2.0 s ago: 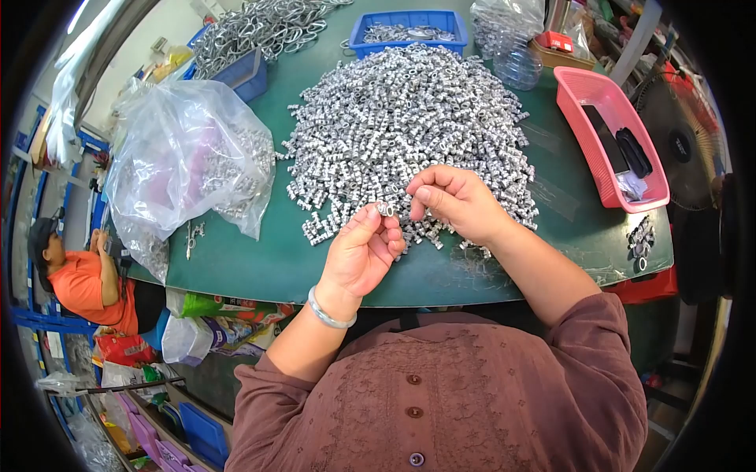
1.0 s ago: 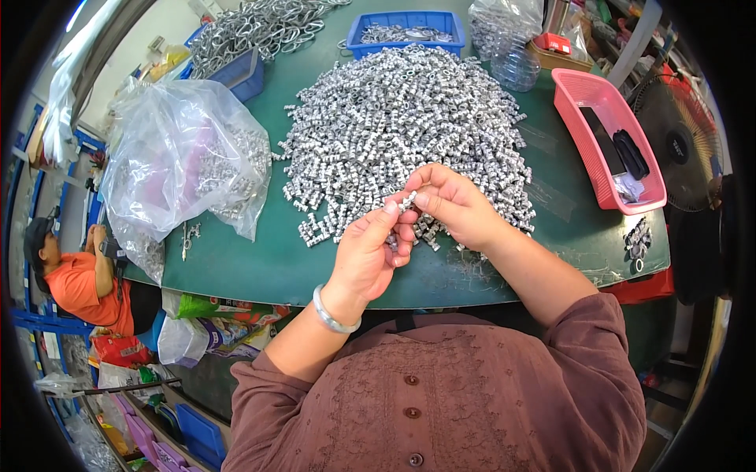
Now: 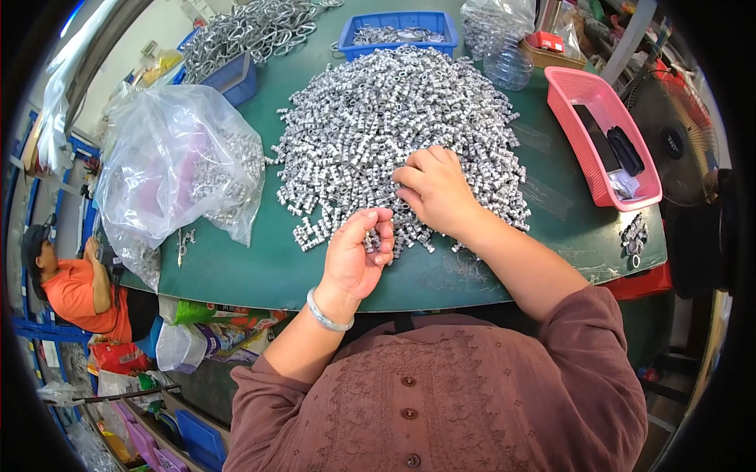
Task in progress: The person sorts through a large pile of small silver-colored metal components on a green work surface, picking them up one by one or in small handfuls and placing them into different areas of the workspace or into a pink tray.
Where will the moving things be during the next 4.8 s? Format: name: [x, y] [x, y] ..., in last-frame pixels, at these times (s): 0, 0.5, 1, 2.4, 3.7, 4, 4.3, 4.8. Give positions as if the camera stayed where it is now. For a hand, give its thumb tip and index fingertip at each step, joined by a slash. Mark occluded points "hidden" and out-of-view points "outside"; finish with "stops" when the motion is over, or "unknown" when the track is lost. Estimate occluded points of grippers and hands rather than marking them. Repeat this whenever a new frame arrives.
small silver metal component: hidden hidden hidden hidden [393, 198] [391, 208] [381, 212] hidden
right hand: [405, 190]/[402, 178] [409, 189]/[410, 184] [407, 209]/[410, 204] [400, 223]/[401, 213] [408, 197]/[408, 189] [407, 209]/[408, 198] [413, 199]/[412, 190] [413, 180]/[416, 171]

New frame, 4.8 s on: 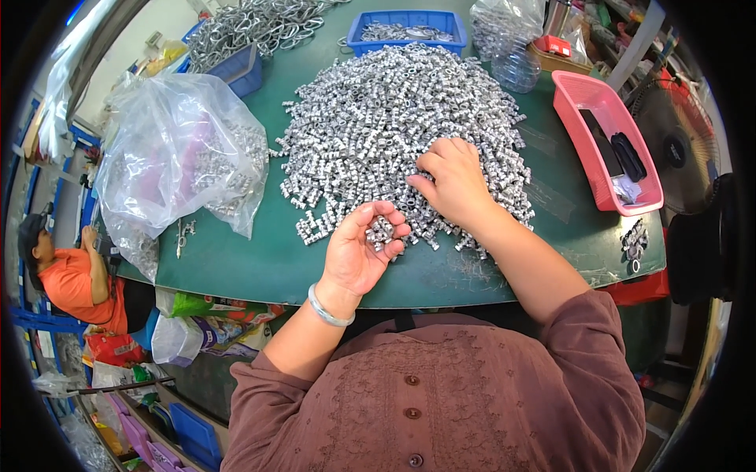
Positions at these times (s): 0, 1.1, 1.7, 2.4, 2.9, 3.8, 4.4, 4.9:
small silver metal component: hidden hidden hidden [398, 212] [382, 215] hidden hidden hidden
small silver metal component: hidden hidden hidden hidden hidden [408, 204] [392, 209] hidden
left hand: [370, 208]/[386, 205] [373, 199]/[386, 205] [361, 207]/[372, 204] [381, 207]/[394, 203] [370, 207]/[385, 208] [393, 213]/[399, 202] [378, 207]/[387, 213] [375, 208]/[387, 204]
right hand: [418, 177]/[422, 168] [423, 210]/[420, 200] [419, 216]/[420, 208] [415, 210]/[412, 208] [439, 197]/[431, 190] [423, 203]/[422, 198] [442, 197]/[439, 183] [438, 204]/[439, 194]

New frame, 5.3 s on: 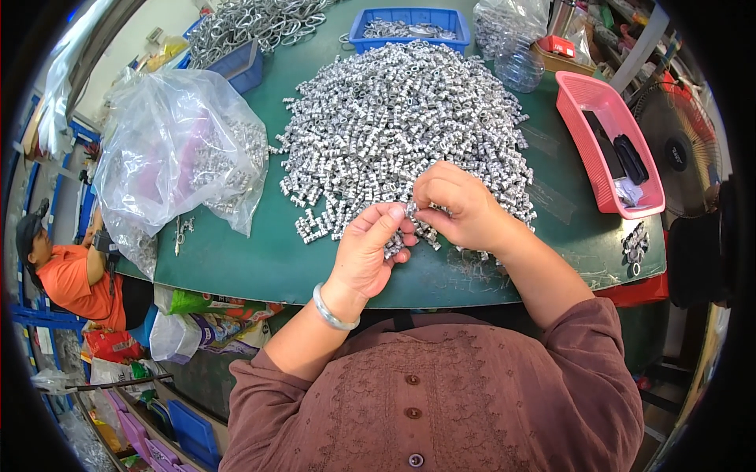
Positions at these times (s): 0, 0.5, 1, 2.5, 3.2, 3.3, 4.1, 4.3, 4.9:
handful of small silver metal components: [393, 243] [387, 240] [384, 236] [388, 238] [378, 241] [378, 239] [390, 241] [389, 243] [379, 233]
small silver metal component: [410, 209] [399, 213] [393, 221] hidden hidden hidden hidden hidden hidden
small silver metal component: hidden hidden hidden hidden hidden hidden [405, 199] [404, 202] [383, 221]
left hand: [393, 209]/[402, 210] [384, 209]/[394, 205] [380, 210]/[385, 209] [384, 208]/[393, 210] [372, 210]/[384, 208] [371, 209]/[384, 207] [398, 211]/[395, 200] [392, 210]/[395, 201] [368, 214]/[377, 206]
right hand: [423, 211]/[427, 205] [424, 207]/[424, 194] [427, 206]/[428, 192] [426, 193]/[417, 186] [411, 169]/[414, 162] [414, 167]/[415, 163] [423, 198]/[422, 189] [420, 207]/[418, 197] [421, 167]/[424, 157]

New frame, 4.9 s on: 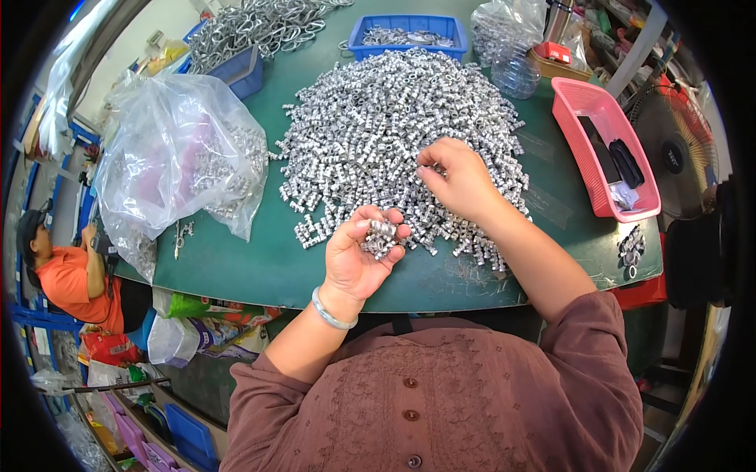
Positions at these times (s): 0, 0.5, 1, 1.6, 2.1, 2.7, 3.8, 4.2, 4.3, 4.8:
handful of small silver metal components: [378, 238] [378, 242] [387, 243] [385, 234] [380, 240] [380, 243] [375, 239] [382, 247] [383, 247] [390, 247]
left hand: [367, 219]/[375, 212] [378, 215]/[380, 203] [391, 212]/[393, 197] [375, 204]/[385, 206] [371, 211]/[380, 210] [376, 209]/[384, 208] [367, 209]/[377, 216] [383, 221]/[385, 213] [384, 222]/[386, 212] [387, 210]/[395, 208]
right hand: [419, 173]/[422, 164] [415, 160]/[415, 156] [418, 206]/[414, 202] [431, 205]/[429, 193] [415, 197]/[422, 191] [414, 198]/[419, 193] [435, 191]/[436, 175] [432, 187]/[434, 172] [429, 188]/[427, 175] [418, 212]/[409, 200]

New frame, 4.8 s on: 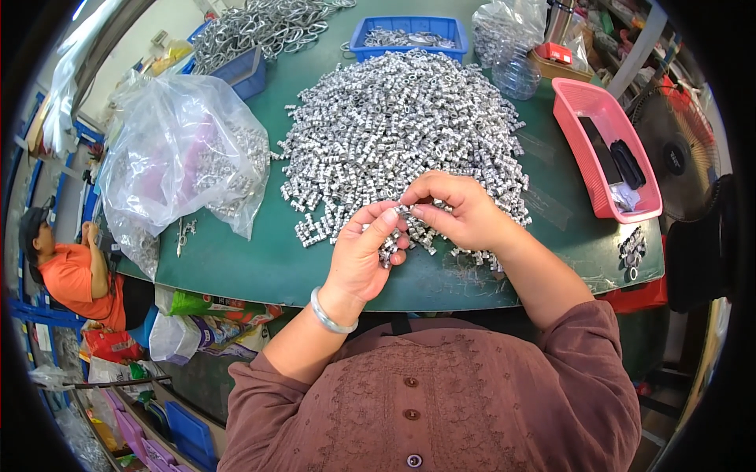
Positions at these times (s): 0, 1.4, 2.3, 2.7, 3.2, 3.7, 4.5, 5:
handful of small silver metal components: [389, 247] [380, 246] [391, 240] [385, 237] [234, 217] hidden hidden hidden
left hand: [385, 210]/[393, 208] [381, 217]/[383, 214] [386, 210]/[396, 211] [378, 208]/[389, 214] [212, 189]/[228, 185] [125, 122]/[140, 128] unknown
right hand: [417, 212]/[408, 199] [432, 219]/[431, 209] [419, 228]/[418, 217] [442, 215]/[436, 206] [447, 202]/[443, 199] [440, 194]/[427, 180] [434, 178]/[425, 160] [433, 180]/[424, 163]

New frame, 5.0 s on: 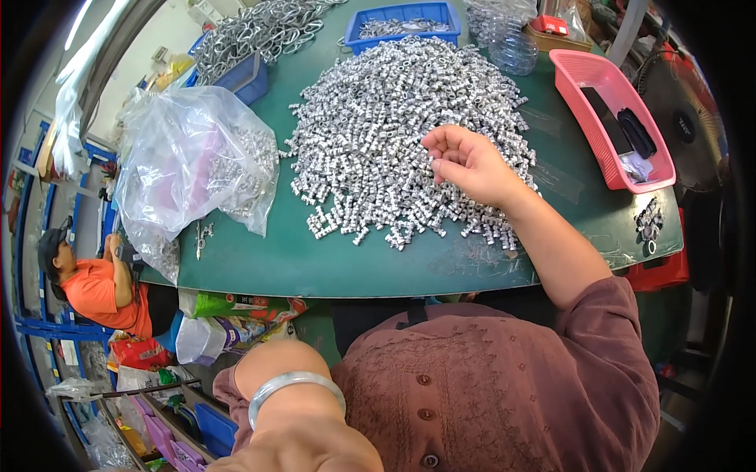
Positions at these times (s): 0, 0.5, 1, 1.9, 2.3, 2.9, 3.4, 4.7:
small silver metal component: hidden hidden [411, 187] [391, 207] [388, 210] [389, 221] [390, 231] [392, 231]
right hand: [435, 162]/[424, 146] [434, 165]/[423, 146] [426, 189]/[411, 158] [438, 189]/[432, 180] [426, 185]/[416, 175] [421, 188]/[412, 183] [425, 179]/[420, 178] [425, 195]/[418, 187]

